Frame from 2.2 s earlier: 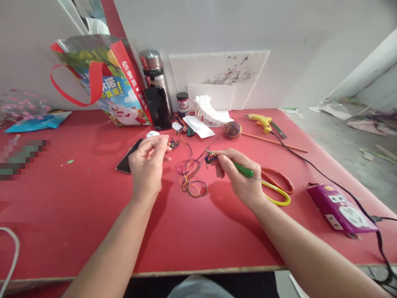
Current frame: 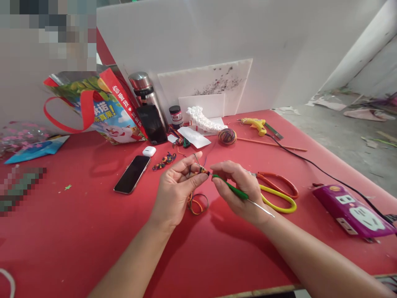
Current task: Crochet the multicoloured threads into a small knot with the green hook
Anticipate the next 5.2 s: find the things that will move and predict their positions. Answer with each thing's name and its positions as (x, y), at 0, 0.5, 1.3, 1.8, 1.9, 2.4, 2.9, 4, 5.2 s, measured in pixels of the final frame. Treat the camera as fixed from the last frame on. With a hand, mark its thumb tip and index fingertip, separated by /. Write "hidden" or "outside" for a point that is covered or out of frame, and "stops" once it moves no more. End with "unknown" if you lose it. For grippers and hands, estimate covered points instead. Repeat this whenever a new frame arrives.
green-handled crochet hook: (233, 190) (228, 194) (230, 196) (229, 198) (228, 197) (220, 201) (220, 191) (232, 176) (228, 191)
multicoloured thread with crocheted knot: (203, 175) (199, 178) (201, 179) (200, 179) (201, 179) (196, 179) (201, 177) (202, 188) (198, 184)
left hand: (213, 176)/(200, 153) (207, 177)/(196, 157) (206, 178)/(196, 158) (208, 182)/(195, 157) (209, 183)/(195, 157) (205, 179)/(193, 154) (210, 179)/(196, 156) (207, 189)/(207, 161) (200, 184)/(196, 163)
right hand: (212, 179)/(210, 176) (209, 185)/(206, 182) (211, 188)/(209, 183) (211, 189)/(205, 181) (212, 189)/(204, 179) (210, 196)/(196, 178) (211, 186)/(201, 177) (224, 156)/(221, 181) (219, 177)/(210, 191)

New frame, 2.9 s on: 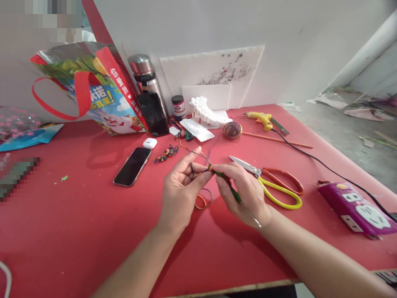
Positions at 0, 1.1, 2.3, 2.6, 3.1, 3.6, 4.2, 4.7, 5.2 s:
green-handled crochet hook: (230, 186) (242, 170) (238, 186) (238, 188) (216, 196) (225, 193) (240, 175) (242, 173) (232, 173)
multicoloured thread with crocheted knot: (208, 171) (209, 182) (203, 178) (204, 177) (200, 174) (200, 175) (203, 176) (207, 180) (204, 172)
left hand: (218, 173)/(203, 148) (214, 183)/(215, 154) (205, 178)/(201, 156) (209, 174)/(200, 156) (204, 169)/(196, 151) (203, 170)/(197, 148) (205, 174)/(205, 151) (216, 177)/(210, 151) (208, 170)/(201, 150)
right hand: (218, 180)/(209, 171) (235, 149)/(229, 175) (230, 171)/(217, 186) (220, 182)/(212, 184) (201, 187)/(196, 177) (209, 184)/(204, 182) (220, 170)/(224, 179) (225, 169)/(226, 176) (219, 168)/(215, 167)

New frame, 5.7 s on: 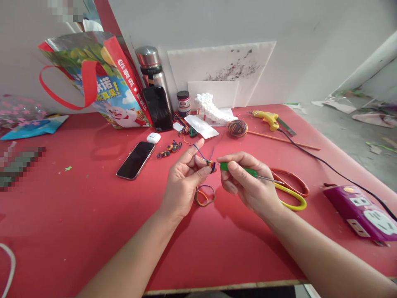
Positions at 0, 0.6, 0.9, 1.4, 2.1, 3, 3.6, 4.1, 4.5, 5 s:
green-handled crochet hook: (239, 170) (234, 173) (231, 173) (227, 185) (236, 172) (247, 171) (253, 171) (234, 169) (231, 168) (229, 168)
multicoloured thread with crocheted knot: (210, 168) (207, 169) (207, 167) (205, 167) (204, 166) (206, 169) (209, 176) (209, 167) stops
left hand: (216, 165)/(206, 141) (215, 164)/(200, 138) (216, 164)/(195, 137) (217, 167)/(193, 135) (211, 164)/(191, 130) (212, 167)/(194, 131) (217, 173)/(205, 135) (216, 164)/(194, 131) (210, 162)/(194, 133) (213, 163)/(194, 137)
right hand: (227, 163)/(220, 163) (225, 169)/(216, 163) (224, 170)/(214, 161) (216, 182)/(206, 164) (230, 172)/(217, 160) (240, 170)/(228, 164) (247, 167)/(233, 167) (229, 160)/(217, 159) stops

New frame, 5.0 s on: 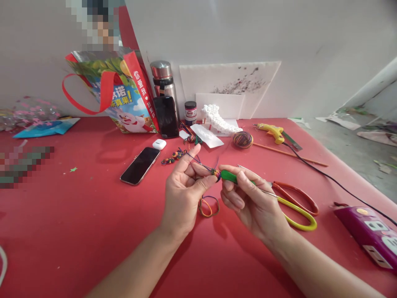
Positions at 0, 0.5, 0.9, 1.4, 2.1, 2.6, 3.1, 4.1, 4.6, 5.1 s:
green-handled crochet hook: (238, 180) (236, 180) (236, 178) (235, 176) (233, 179) (238, 181) (235, 186) (233, 194) (236, 193) (240, 183)
left hand: (221, 173)/(202, 146) (220, 170)/(197, 144) (220, 172)/(200, 145) (216, 167)/(200, 144) (221, 174)/(204, 147) (223, 173)/(209, 145) (221, 172)/(200, 145) (226, 175)/(201, 140) (225, 178)/(202, 137) (221, 172)/(201, 134)
right hand: (236, 172)/(224, 168) (232, 176)/(221, 168) (234, 170)/(222, 166) (232, 169)/(221, 168) (229, 169)/(219, 168) (234, 169)/(223, 169) (227, 180)/(218, 174) (224, 188)/(213, 177) (227, 191)/(221, 177) (236, 174)/(226, 171)

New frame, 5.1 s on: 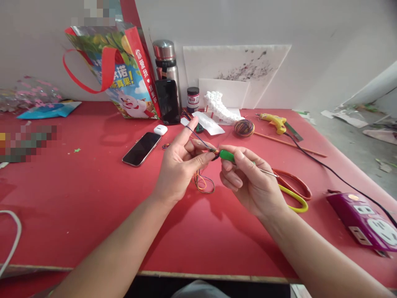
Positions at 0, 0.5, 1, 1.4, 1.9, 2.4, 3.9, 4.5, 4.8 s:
green-handled crochet hook: (236, 160) (241, 160) (238, 158) (237, 160) (232, 167) (234, 168) (239, 167) (238, 168) (238, 173)
multicoloured thread with crocheted knot: (214, 156) (215, 156) (215, 155) (214, 155) (212, 157) (211, 158) (206, 153) (204, 153) (203, 154)
left hand: (218, 150)/(201, 116) (220, 152)/(199, 115) (219, 151)/(202, 118) (222, 153)/(205, 119) (222, 153)/(197, 124) (222, 155)/(200, 120) (213, 151)/(197, 116) (212, 149)/(195, 116) (209, 146)/(192, 114)
right hand: (233, 151)/(224, 149) (239, 156)/(229, 149) (237, 151)/(226, 148) (235, 154)/(225, 150) (228, 162)/(219, 155) (229, 168)/(221, 155) (232, 166)/(220, 152) (230, 169)/(221, 153) (228, 175)/(218, 154)

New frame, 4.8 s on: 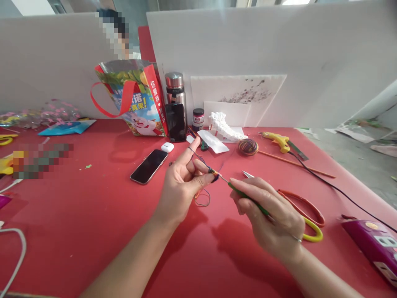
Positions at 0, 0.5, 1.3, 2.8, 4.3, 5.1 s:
green-handled crochet hook: (249, 199) (249, 205) (247, 204) (250, 195) (248, 196) (240, 193)
left hand: (220, 171)/(202, 137) (224, 173)/(193, 134) (224, 172)/(196, 139) (225, 177)/(202, 141) (214, 174)/(200, 141) (225, 178)/(204, 145)
right hand: (238, 199)/(230, 181) (238, 202)/(226, 182) (238, 200)/(227, 184) (237, 196)/(228, 179) (235, 193)/(223, 179) (230, 191)/(219, 181)

